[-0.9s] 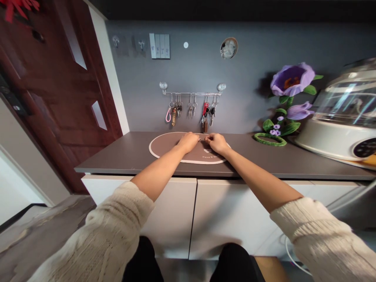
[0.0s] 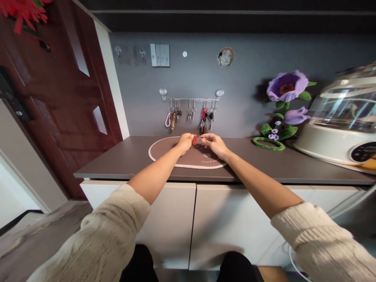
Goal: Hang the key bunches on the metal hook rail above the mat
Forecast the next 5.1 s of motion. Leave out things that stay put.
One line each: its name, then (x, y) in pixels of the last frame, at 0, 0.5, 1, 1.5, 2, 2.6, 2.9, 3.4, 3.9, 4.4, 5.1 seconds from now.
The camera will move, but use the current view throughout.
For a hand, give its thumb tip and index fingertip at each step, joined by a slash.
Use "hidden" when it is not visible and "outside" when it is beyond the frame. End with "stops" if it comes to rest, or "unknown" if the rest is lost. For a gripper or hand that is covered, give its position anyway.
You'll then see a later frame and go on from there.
key with small reddish tag: (196, 139) (197, 140) (199, 141) (207, 135) (215, 123) (221, 111) (218, 112) (217, 115) stops
left hand: (194, 135)/(196, 141) (198, 137)/(198, 139) (200, 138)/(200, 141) (198, 136)/(199, 141) (199, 138)/(198, 144) (200, 139)/(199, 145) (201, 139)/(199, 145) (201, 139)/(199, 145) (201, 139)/(198, 137) (191, 146)/(181, 124) (183, 143)/(170, 127)
right hand: (202, 139)/(201, 137) (202, 138)/(202, 136) (204, 135)/(203, 137) (209, 131)/(208, 134) (216, 118)/(217, 122) (223, 108)/(222, 110) (220, 107)/(219, 109) (217, 109)/(217, 111) (214, 122)/(214, 121) (204, 144)/(213, 125) (205, 143)/(211, 127)

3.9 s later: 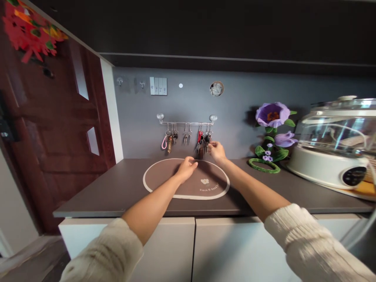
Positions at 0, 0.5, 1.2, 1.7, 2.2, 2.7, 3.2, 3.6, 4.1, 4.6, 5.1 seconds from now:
black-headed key bunch: (175, 137) (175, 137) (175, 137) (175, 136) (175, 134) (174, 132) (178, 123) (178, 161) (176, 168) stops
keys with bright red fob: (199, 137) (199, 137) (199, 137) (199, 137) (199, 137) (203, 134) (200, 127) (193, 159) (185, 169) stops
black keys with brown leather strap: (206, 140) (206, 140) (206, 140) (206, 138) (205, 137) (210, 133) (206, 127) (202, 160) (199, 169) stops
left hand: (197, 163)/(194, 160) (187, 172)/(177, 148) (179, 168)/(166, 151) (174, 144)/(160, 137) unknown
right hand: (209, 145)/(209, 143) (201, 170)/(208, 149) (202, 167)/(206, 151) (201, 141)/(214, 135) (196, 139)/(209, 135) (205, 135)/(215, 129) (201, 128)/(207, 120) (195, 159)/(191, 150) (189, 143)/(194, 140) (185, 136)/(186, 135) (184, 133)/(185, 132)

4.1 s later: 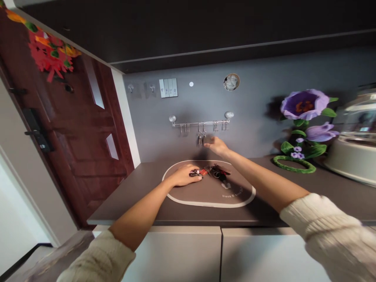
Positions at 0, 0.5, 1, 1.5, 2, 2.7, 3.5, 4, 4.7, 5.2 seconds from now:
left hand: (201, 177)/(201, 169) (200, 180)/(200, 169) (199, 180)/(197, 168) (193, 168)/(191, 164) (188, 158)/(183, 175) (177, 158)/(176, 179) (185, 161)/(186, 162) (189, 170)/(192, 171) (187, 160)/(188, 161) (190, 159)/(191, 159)
right hand: (205, 145)/(209, 141) (200, 137)/(200, 137) (199, 135)/(200, 133) (208, 157)/(209, 157) (210, 155)/(217, 177) (227, 155)/(229, 178) (202, 160)/(199, 157) (200, 166)/(196, 165) (196, 164)/(194, 164) (194, 163)/(194, 163)

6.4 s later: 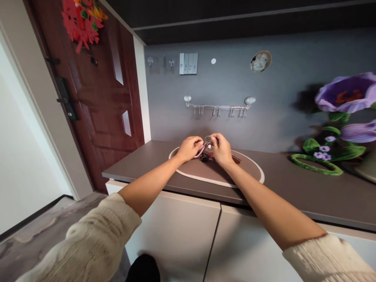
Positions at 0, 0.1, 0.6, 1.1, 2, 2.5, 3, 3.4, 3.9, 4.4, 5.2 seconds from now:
key ring with pink loop strap: (201, 150) (201, 150) (199, 152) (199, 149) (196, 124) (192, 122) (192, 125) stops
left hand: (203, 142)/(204, 143) (203, 140)/(205, 139) (202, 138)/(203, 141) (200, 136)/(200, 139) (189, 136)/(190, 141) (189, 136)/(190, 140) (190, 136)/(190, 141) (193, 137)/(193, 141) (201, 150)/(202, 151) (204, 156)/(206, 158) (201, 145)/(202, 147)
right hand: (213, 137)/(209, 139) (212, 137)/(209, 140) (208, 138)/(206, 140) (205, 139)/(205, 142) (202, 113)/(201, 116) (198, 113)/(196, 116) (200, 117)/(199, 117) (206, 129)/(204, 129) (211, 149)/(208, 148) stops

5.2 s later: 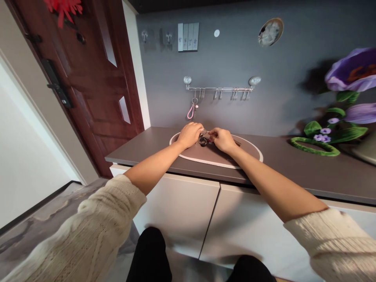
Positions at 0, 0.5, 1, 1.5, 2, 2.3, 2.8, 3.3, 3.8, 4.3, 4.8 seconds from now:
keys with tan braided strap: hidden hidden hidden (203, 133) (204, 123) (203, 117) (198, 110) (198, 110) (198, 112) stops
left hand: (202, 129)/(203, 132) (199, 127)/(201, 129) (201, 127)/(202, 129) (200, 124)/(200, 129) (194, 123)/(195, 128) (194, 123)/(194, 128) (194, 123)/(194, 129) (195, 123)/(195, 129) (194, 124)/(194, 129) (196, 125)/(196, 131) (201, 129)/(200, 134)
right hand: (213, 136)/(208, 134) (207, 129)/(205, 131) (205, 131)/(206, 133) (209, 125)/(210, 128) (211, 112)/(213, 117) (211, 106)/(212, 108) (206, 98)/(204, 99) (203, 98)/(201, 100) (204, 102)/(203, 104) (211, 108)/(209, 110) (221, 126)/(218, 128)

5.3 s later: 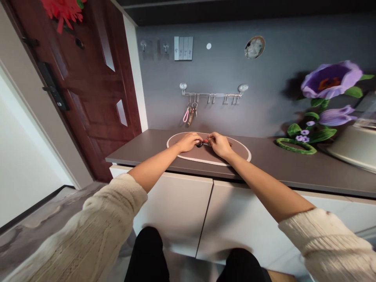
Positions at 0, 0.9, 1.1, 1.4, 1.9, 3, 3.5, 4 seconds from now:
black-headed key bunch: (200, 143) (197, 142) (199, 141) (200, 141) (202, 139) (198, 110) stops
left hand: (199, 140)/(204, 142) (199, 136)/(200, 138) (200, 135)/(202, 137) (201, 135)/(203, 137) (201, 134)/(201, 137) (197, 131)/(196, 137) stops
right hand: (210, 138)/(206, 137) (208, 139)/(205, 138) (204, 139)/(202, 138) (203, 137)/(203, 138) (205, 135)/(206, 137) (203, 107)/(202, 109) (200, 102)/(199, 103) (200, 102)/(199, 103)

